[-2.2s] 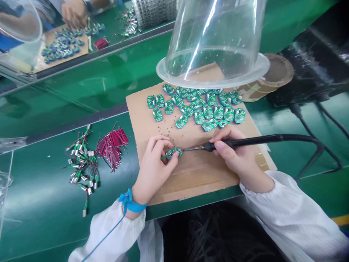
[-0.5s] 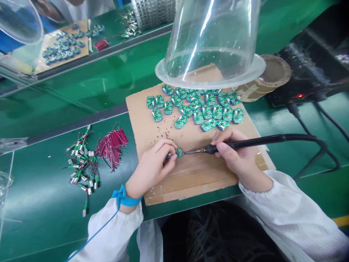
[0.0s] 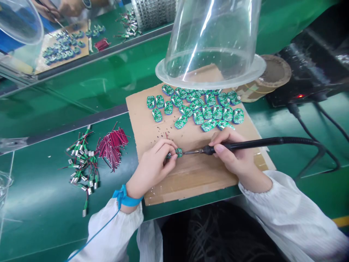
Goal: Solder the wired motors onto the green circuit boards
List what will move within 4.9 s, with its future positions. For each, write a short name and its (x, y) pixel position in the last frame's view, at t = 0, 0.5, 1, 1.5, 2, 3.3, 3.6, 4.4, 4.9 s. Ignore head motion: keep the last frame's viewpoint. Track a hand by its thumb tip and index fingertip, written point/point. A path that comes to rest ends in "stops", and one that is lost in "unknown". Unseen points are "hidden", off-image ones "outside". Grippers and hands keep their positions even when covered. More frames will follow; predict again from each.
black soldering iron: (232, 146) (232, 148) (237, 143) (238, 142) (244, 138) (241, 154) (236, 157) (237, 155) (240, 153)
green circuit board with wired motor: (178, 152) (178, 152) (178, 151) (175, 148) (174, 149) (171, 144) (173, 148) stops
right hand: (214, 146)/(215, 147) (216, 147)/(216, 146) (222, 140)/(221, 142) (224, 138)/(223, 142) (228, 133)/(227, 137) (224, 151)/(224, 154) (219, 154)/(219, 156) (223, 151)/(221, 153) (225, 148)/(225, 152)

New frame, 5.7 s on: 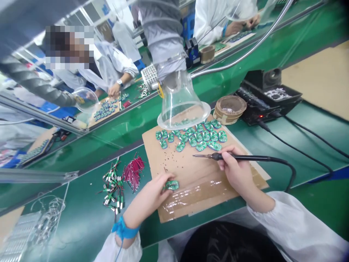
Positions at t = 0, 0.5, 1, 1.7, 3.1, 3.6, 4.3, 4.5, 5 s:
black soldering iron: (230, 157) (234, 157) (257, 137) (189, 178) (194, 177) (201, 168) (207, 165) (204, 167) (204, 169)
green circuit board with wired motor: (172, 185) (120, 122) (94, 154) stops
green circuit board: (164, 144) (164, 144) (165, 147) (178, 179) (172, 171) stops
left hand: (171, 191)/(175, 177) (128, 137)/(125, 129) (163, 149)/(165, 143) (132, 165)/(129, 165) (168, 173)/(170, 176) (169, 176)/(171, 176) (169, 178)/(170, 180) stops
right hand: (222, 151)/(222, 155) (228, 150)/(225, 154) (253, 127)/(252, 115) (185, 178)/(175, 174) (183, 174)/(179, 173) (191, 166)/(193, 157) (198, 165)/(199, 164) (196, 167)/(196, 166) (196, 170)/(195, 167)

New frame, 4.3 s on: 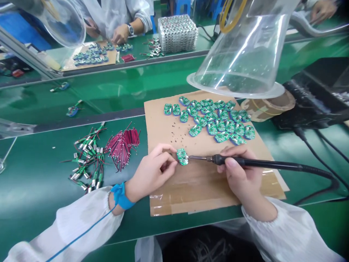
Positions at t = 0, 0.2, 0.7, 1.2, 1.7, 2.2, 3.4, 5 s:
black soldering iron: (240, 162) (236, 163) (234, 165) (231, 167) (230, 166) (230, 166) (229, 165) (235, 166)
right hand: (224, 158)/(225, 157) (222, 161)/(222, 159) (218, 163)/(219, 160) (213, 167)/(215, 162) (212, 166)/(214, 162) (212, 166)/(214, 162) (211, 165)/(213, 161) (218, 165)/(219, 161)

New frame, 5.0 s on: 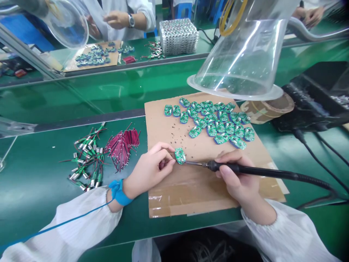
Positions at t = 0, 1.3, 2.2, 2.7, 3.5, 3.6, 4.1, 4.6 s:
black soldering iron: (234, 168) (221, 162) (189, 171) (191, 167) (192, 171) (197, 167) (210, 161) (215, 161)
green circuit board: (180, 156) (178, 165) (178, 167) (178, 162) stops
short red wire: (171, 153) (173, 145) stops
small wired motor with green sleeve: hidden hidden (50, 160) (54, 158) (60, 154) (84, 156) hidden hidden
left hand: (172, 162)/(171, 165) (88, 172)/(85, 162) (19, 155)/(26, 148) (53, 147)/(50, 136) (71, 149)/(72, 142) (94, 145)/(94, 135) (162, 147)/(152, 121) (159, 135)/(163, 131)
right hand: (218, 166)/(219, 162) (207, 160)/(203, 159) (185, 169)/(173, 164) (181, 168)/(174, 160) (184, 166)/(175, 158) (187, 163)/(180, 155) (197, 154)/(192, 145) (202, 151)/(199, 143)

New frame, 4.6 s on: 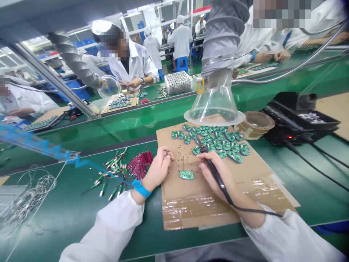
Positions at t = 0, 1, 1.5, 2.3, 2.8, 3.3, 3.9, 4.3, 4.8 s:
black soldering iron: (214, 172) (209, 183) (210, 182) (209, 181) (226, 174) (233, 167) (230, 170) stops
left hand: (169, 154)/(172, 151) (189, 180)/(192, 185) (188, 179)/(190, 176) (185, 176)/(184, 176) (184, 173)/(184, 175) (186, 175)/(186, 177) stops
right hand: (203, 164)/(199, 157) (194, 177)/(192, 177) (194, 175)/(194, 177) (194, 174)/(193, 175) (211, 171)/(210, 157) (222, 163)/(221, 167) (218, 167)/(218, 170) (221, 165)/(221, 169) (218, 167)/(219, 169)

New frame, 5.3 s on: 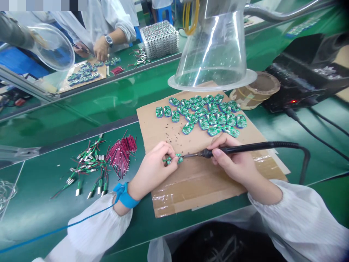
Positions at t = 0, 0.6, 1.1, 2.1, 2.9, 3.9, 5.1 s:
right hand: (212, 149)/(211, 151) (213, 147)/(213, 150) (213, 146)/(213, 149) (219, 145)/(217, 147) (217, 148)/(216, 151) (214, 150)/(213, 152) (214, 150)/(213, 152)

